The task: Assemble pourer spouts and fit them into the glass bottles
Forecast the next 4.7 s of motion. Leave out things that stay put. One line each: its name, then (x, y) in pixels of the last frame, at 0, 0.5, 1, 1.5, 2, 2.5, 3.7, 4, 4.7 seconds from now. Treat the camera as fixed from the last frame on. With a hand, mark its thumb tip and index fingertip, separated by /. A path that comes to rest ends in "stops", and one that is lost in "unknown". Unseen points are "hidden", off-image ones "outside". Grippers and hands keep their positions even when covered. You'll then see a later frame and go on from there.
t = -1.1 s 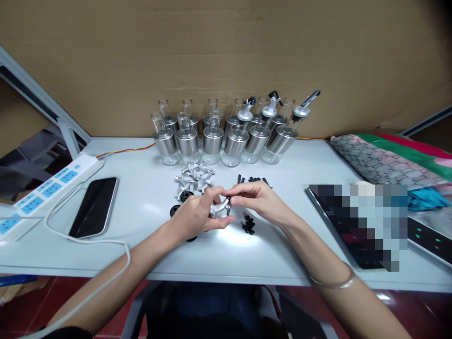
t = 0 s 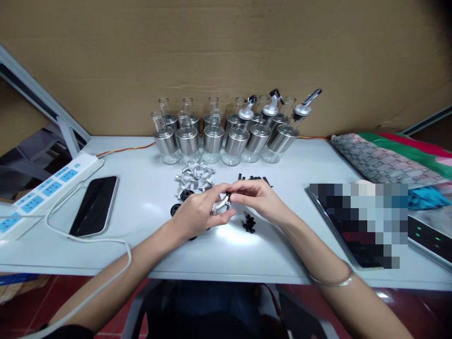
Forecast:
silver pourer spout with black lever: (222, 203) (223, 203) (224, 206) (223, 205) (221, 209) (221, 211) (237, 162) (259, 158) (315, 86)
glass bottle with steel sleeve: (213, 140) (213, 140) (213, 140) (213, 140) (213, 140) (213, 140) (213, 141) (212, 142) (240, 146)
left hand: (234, 209)/(232, 189) (237, 218)/(236, 185) (237, 222)/(240, 186) (238, 222)/(238, 186) (227, 212)/(230, 193) (228, 215)/(229, 193) (216, 131)/(209, 106) (216, 131)/(209, 111) (246, 92)/(230, 99)
right hand: (228, 199)/(225, 195) (228, 199)/(223, 196) (232, 204)/(229, 199) (230, 202)/(227, 198) (229, 204)/(227, 199) (232, 208)/(226, 201) (230, 158)/(235, 155) (252, 148)/(257, 150) (355, 48)/(328, 77)

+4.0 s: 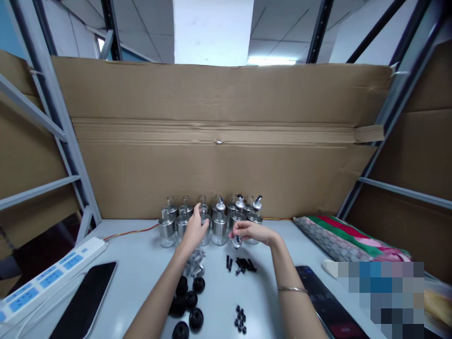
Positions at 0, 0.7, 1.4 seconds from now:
silver pourer spout with black lever: (237, 241) (243, 208) (226, 218)
glass bottle with steel sleeve: (203, 227) (216, 235) (214, 262)
left hand: (205, 218)/(200, 204) (216, 207)/(210, 206) (238, 238)/(229, 227)
right hand: (230, 234)/(235, 234) (248, 200)/(248, 204) (225, 201)/(234, 207)

